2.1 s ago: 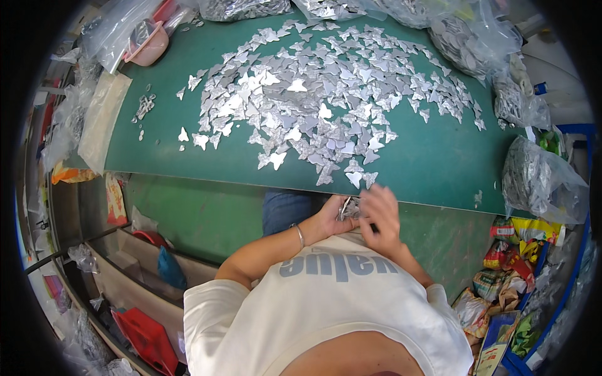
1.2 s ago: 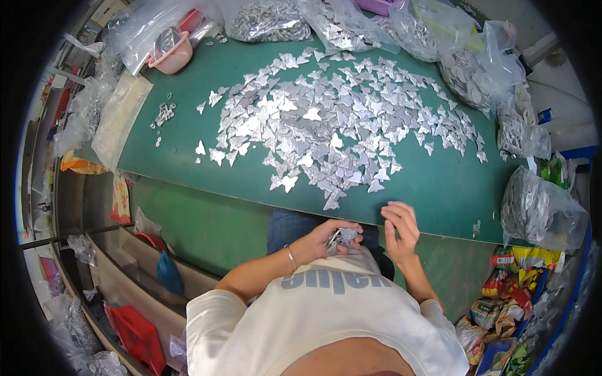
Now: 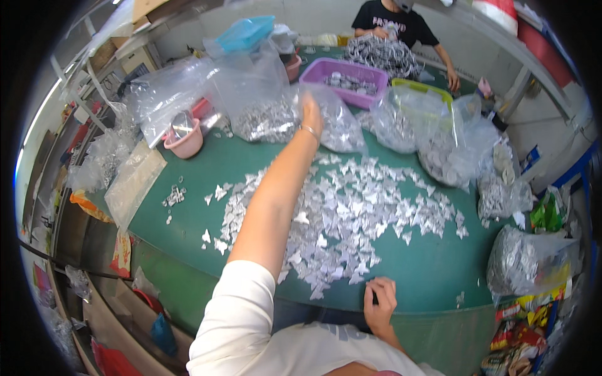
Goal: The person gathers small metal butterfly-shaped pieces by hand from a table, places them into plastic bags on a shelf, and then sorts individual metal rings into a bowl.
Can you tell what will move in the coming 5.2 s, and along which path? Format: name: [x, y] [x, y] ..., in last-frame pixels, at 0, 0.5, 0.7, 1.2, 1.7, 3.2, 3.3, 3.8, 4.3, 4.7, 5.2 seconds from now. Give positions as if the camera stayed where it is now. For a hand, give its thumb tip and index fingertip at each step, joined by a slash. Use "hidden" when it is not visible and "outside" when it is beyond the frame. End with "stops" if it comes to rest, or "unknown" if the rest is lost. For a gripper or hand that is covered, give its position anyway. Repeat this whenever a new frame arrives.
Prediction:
small silver metal piece: hidden hidden hidden [387, 166] [386, 195] [343, 277] [331, 279] [270, 319] [222, 343] [220, 336] [209, 304]
left hand: [304, 90]/[313, 89] [319, 133]/[323, 125] [352, 199]/[353, 180] [355, 232]/[364, 213] [356, 231]/[365, 213] [341, 287]/[345, 279] [327, 290]/[331, 281] [222, 325]/[221, 314] [216, 345]/[222, 336] [215, 339]/[219, 330] [204, 305]/[212, 307]
right hand: [369, 288]/[370, 285] [371, 286]/[372, 281] [384, 246]/[388, 230] [383, 162]/[383, 162] [390, 187]/[382, 187] [347, 280]/[346, 274] [344, 276]/[343, 271] [291, 285]/[287, 287] [268, 297]/[266, 299] [270, 293]/[267, 294] [252, 285]/[251, 286]

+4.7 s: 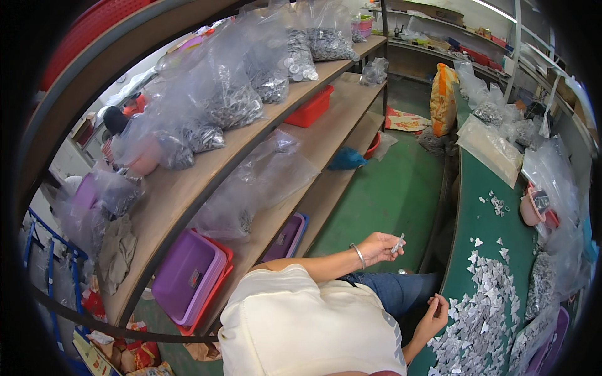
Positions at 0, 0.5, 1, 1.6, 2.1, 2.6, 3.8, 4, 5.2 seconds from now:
small silver metal piece: [399, 244] [427, 238] [424, 189] [396, 123] [377, 99] [340, 123] [305, 171] [309, 178] [326, 149]
left hand: [398, 239]/[403, 244] [426, 233]/[423, 241] [420, 192]/[421, 194] [390, 120]/[397, 127] [376, 101]/[376, 106] [343, 126]/[345, 126] [315, 170]/[317, 172] [317, 177]/[318, 179] [333, 150]/[334, 153]
right hand: [437, 300]/[434, 297] [443, 284]/[441, 282] [432, 184]/[428, 186] [400, 116]/[400, 120] [380, 95]/[375, 94] [338, 121]/[337, 124] [293, 172]/[295, 177] [297, 178]/[299, 183] [246, 96]/[242, 72]

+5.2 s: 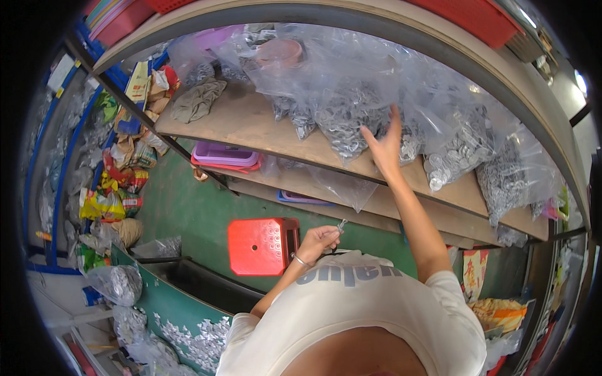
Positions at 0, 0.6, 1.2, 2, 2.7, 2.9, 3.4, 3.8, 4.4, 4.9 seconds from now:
small silver metal piece: [341, 226] [340, 221] [440, 97] hidden hidden hidden hidden hidden hidden hidden
small clear bag of metal parts: [408, 141] [408, 141] [407, 142] [392, 146] [403, 165] [408, 174] hidden hidden hidden hidden
left hand: [338, 233]/[342, 233] [335, 228]/[340, 228] [427, 102]/[429, 90] [376, 142]/[392, 131] [345, 227]/[340, 213] [312, 290]/[299, 288] [290, 336]/[286, 356] [274, 346]/[269, 359] [266, 344]/[264, 358] [261, 339]/[253, 349]
right hand: [366, 128]/[395, 106] [333, 130]/[353, 103] [442, 142]/[445, 134] [414, 129]/[419, 120] [382, 193]/[392, 177] [316, 260]/[309, 261] [279, 299]/[266, 300] [240, 319]/[220, 316] [248, 347]/[233, 346] [249, 347]/[237, 352]

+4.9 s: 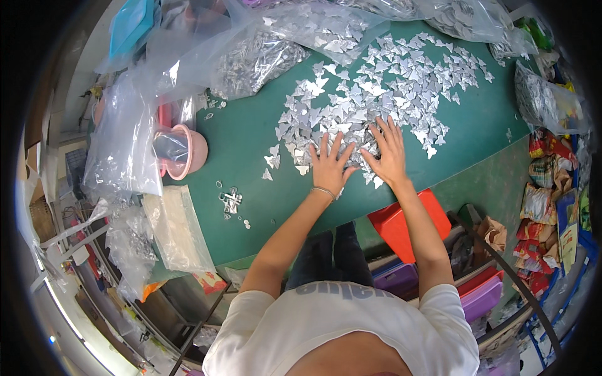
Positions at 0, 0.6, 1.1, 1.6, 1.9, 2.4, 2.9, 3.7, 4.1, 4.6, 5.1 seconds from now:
clear plastic bag of butterfly pieces: [325, 28] [325, 28] [325, 28] [325, 28] [325, 28] [325, 28] [325, 28] [316, 23] [316, 21] [308, 16] outside
handful of metal butterfly pieces: hidden hidden [370, 149] [378, 140] [385, 138] [405, 141] [404, 162] hidden hidden hidden hidden
left hand: [354, 168]/[353, 144] [341, 190]/[341, 169] [343, 195]/[337, 176] [342, 173]/[326, 159] [369, 177]/[358, 163] [380, 167]/[397, 158] [394, 148]/[405, 136] [296, 33]/[297, 31] [332, 40]/[313, 39] [294, 30]/[306, 49] outside
right hand: [363, 150]/[372, 126] [349, 159]/[362, 131] [364, 147]/[370, 140] [374, 141]/[371, 136] [381, 133]/[378, 127] [399, 126]/[397, 123] [402, 163]/[399, 156] [358, 8]/[360, 10] outside/[359, 5] outside outside

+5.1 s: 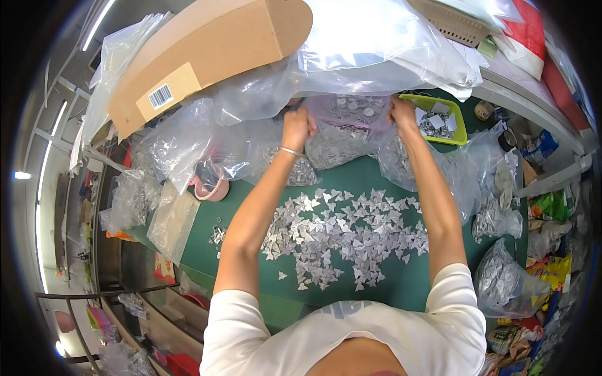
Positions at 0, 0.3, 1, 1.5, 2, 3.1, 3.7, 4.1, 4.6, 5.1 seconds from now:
clear plastic bag of butterfly pieces: [340, 139] [334, 137] [362, 152] [366, 154] [348, 158] stops
left hand: [307, 106]/[312, 131] [283, 95]/[289, 116] [332, 122]/[339, 152] [334, 143]/[337, 161] [305, 288]/[303, 279] [336, 275]/[324, 256] [336, 254]/[329, 236] [357, 274]/[351, 257] [344, 267]/[334, 253] [348, 306]/[354, 296]
right hand: [389, 101]/[390, 109] [384, 87]/[383, 96] [412, 128]/[416, 149] [421, 142]/[415, 154] [388, 343]/[388, 347] [386, 352]/[388, 352] [388, 329]/[396, 329] [386, 322]/[393, 318] [365, 278]/[378, 265] [353, 290]/[352, 272]

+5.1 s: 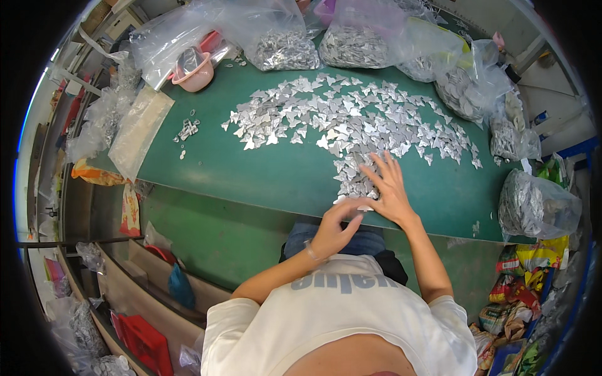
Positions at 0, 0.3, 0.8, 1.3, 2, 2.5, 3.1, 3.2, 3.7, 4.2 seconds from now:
handful of metal butterfly pieces: hidden [366, 192] [364, 213] [359, 232] [351, 235] [348, 245] [377, 210] [379, 196] [370, 176] [368, 168]
left hand: [358, 219]/[366, 203] [347, 226]/[363, 233] [347, 206]/[369, 206] [352, 214]/[373, 217] [351, 220]/[365, 221] [356, 228]/[370, 234] [375, 191]/[388, 184] [373, 178]/[386, 168] [366, 159]/[379, 145] [358, 154]/[369, 145]
right hand: [362, 199]/[363, 167] [359, 209]/[360, 188] [359, 232]/[357, 214] [372, 228]/[374, 208] [351, 247]/[353, 237] [353, 251]/[350, 246] [400, 207]/[397, 190] [409, 198]/[405, 178] [366, 191]/[371, 178] [408, 171]/[410, 167]

